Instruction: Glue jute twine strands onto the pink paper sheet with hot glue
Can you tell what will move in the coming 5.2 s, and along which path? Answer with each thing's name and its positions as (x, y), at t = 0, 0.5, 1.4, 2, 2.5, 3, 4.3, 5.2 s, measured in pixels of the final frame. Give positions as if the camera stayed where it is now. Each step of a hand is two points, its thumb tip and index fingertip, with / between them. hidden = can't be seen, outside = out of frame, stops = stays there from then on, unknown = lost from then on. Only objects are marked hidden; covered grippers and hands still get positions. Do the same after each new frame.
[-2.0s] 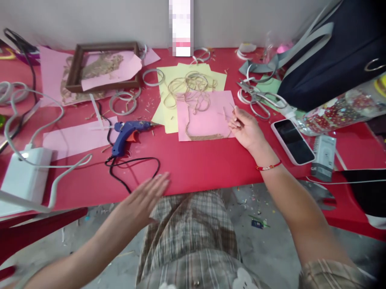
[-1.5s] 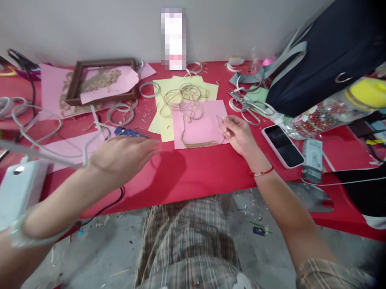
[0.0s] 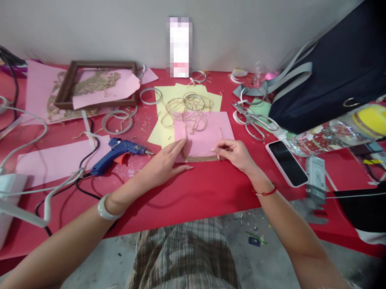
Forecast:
left hand: (191, 167)/(190, 138) (191, 167)/(190, 140) (191, 167)/(195, 145) (188, 167)/(198, 152) (187, 167)/(197, 151) (190, 169)/(196, 149) (186, 167)/(200, 158) (189, 169)/(198, 157)
right hand: (210, 152)/(215, 152) (212, 144)/(215, 146) (209, 152)/(213, 155) (210, 152)/(214, 156) (213, 154)/(215, 155) (213, 154)/(218, 154) (215, 151)/(217, 151) (214, 156)/(222, 151)

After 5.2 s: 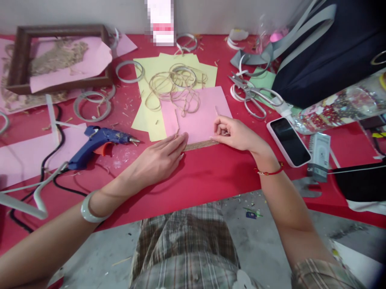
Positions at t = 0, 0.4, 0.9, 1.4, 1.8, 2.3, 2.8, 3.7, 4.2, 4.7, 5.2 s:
short jute twine strand: (199, 142) (199, 142) (199, 141) (200, 142) (207, 140) (208, 139) (208, 140) (210, 139) (208, 140) (209, 140) (205, 141)
left hand: (181, 156)/(191, 142) (182, 157)/(193, 140) (184, 164)/(193, 140) (184, 170)/(191, 135) (204, 170)/(206, 135) (202, 167)/(207, 139) (202, 166)/(206, 139) (200, 165)/(208, 139) (200, 163)/(207, 140) (196, 162)/(206, 142) (193, 161)/(202, 141)
right hand: (208, 140)/(216, 134) (209, 139)/(216, 133) (211, 138)/(215, 133) (211, 137)/(215, 133) (212, 137)/(214, 134) (212, 136)/(215, 134) (213, 137)/(215, 131) (217, 136)/(221, 130) (208, 139)/(220, 132) stops

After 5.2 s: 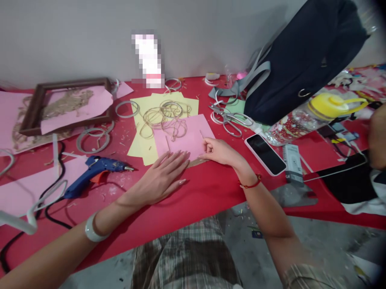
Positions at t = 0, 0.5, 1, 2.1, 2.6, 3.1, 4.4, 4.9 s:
silver scissors: (226, 116) (226, 116) (226, 116) (229, 117) (240, 161) (225, 165) (221, 167) (232, 164)
short jute twine strand: (194, 161) (191, 162) (194, 160) (210, 147) (205, 148) (205, 151) (205, 153) (198, 146)
left hand: (184, 180)/(191, 161) (178, 176)/(184, 155) (180, 179)/(189, 159) (212, 150)/(207, 153) (206, 149)/(199, 152) (208, 149)/(204, 152) (208, 151)/(204, 153) (205, 139)/(197, 143)
right hand: (198, 158)/(206, 151) (201, 156)/(207, 151) (206, 156)/(210, 149) (233, 126)/(234, 120) (238, 168)/(250, 163) (225, 176)/(235, 170) (219, 176)/(233, 171) (231, 176)/(244, 171)

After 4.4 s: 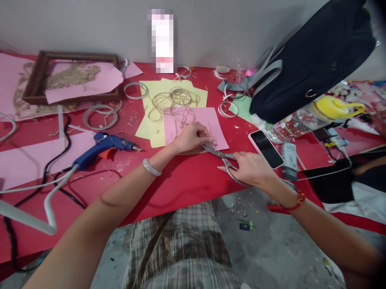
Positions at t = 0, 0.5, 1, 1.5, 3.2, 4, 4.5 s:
silver scissors: (223, 157) (234, 155) (242, 152) (232, 102) (237, 105) (217, 106) (232, 100)
tangled bundle of jute twine: (174, 104) (174, 104) (174, 104) (174, 104) (174, 104) (174, 104) (145, 71)
short jute twine strand: (210, 141) (206, 134) (208, 124) (177, 131) hidden hidden hidden
left hand: (214, 140)/(210, 142) (213, 127)/(205, 131) (211, 116)/(204, 121) (182, 127)/(175, 131) (153, 113)/(152, 107) (194, 145)/(196, 131) (166, 98)/(162, 92)
right hand: (221, 166)/(234, 162) (233, 166)/(245, 162) (238, 161)/(248, 163) (225, 109)/(234, 122) (231, 106)/(236, 121) (211, 122)/(217, 121) unknown

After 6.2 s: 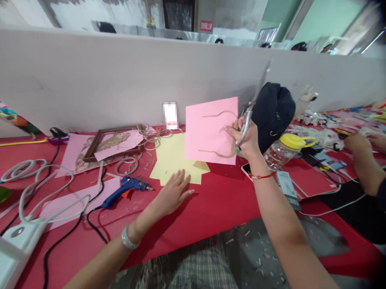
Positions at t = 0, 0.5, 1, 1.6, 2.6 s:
pink paper sheet with twine outline: (211, 131) (207, 120) (211, 128) (204, 130) (182, 147)
silver scissors: (250, 112) (253, 132) (249, 140) (245, 141) (228, 136)
yellow paper sheet: (176, 159) (176, 159) (180, 159) (186, 172) (186, 172)
left hand: (192, 190)/(190, 176) (207, 189)/(199, 169) (194, 177)/(195, 168) (206, 157)/(204, 158) (167, 158)/(168, 167)
right hand: (225, 126)/(240, 127) (224, 129)/(235, 139) (227, 135)/(234, 143) (219, 138)/(229, 147) (210, 147)/(214, 150)

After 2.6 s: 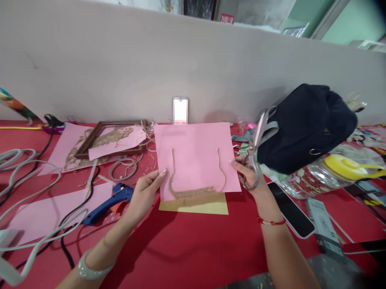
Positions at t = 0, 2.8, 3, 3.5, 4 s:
pink paper sheet with twine outline: (197, 161) (209, 194) stops
silver scissors: (255, 149) (220, 157) (233, 154) (245, 156) (255, 149)
tangled bundle of jute twine: (148, 135) (197, 159) (195, 161) (190, 153) (196, 150)
left hand: (173, 171)/(173, 180) (211, 185)/(210, 190) (191, 175)/(198, 171) (178, 151)/(180, 155) (185, 140)/(182, 135)
right hand: (229, 160)/(232, 163) (206, 164)/(209, 165) (217, 160)/(219, 160) (229, 155)/(233, 156) (237, 152)/(239, 154)

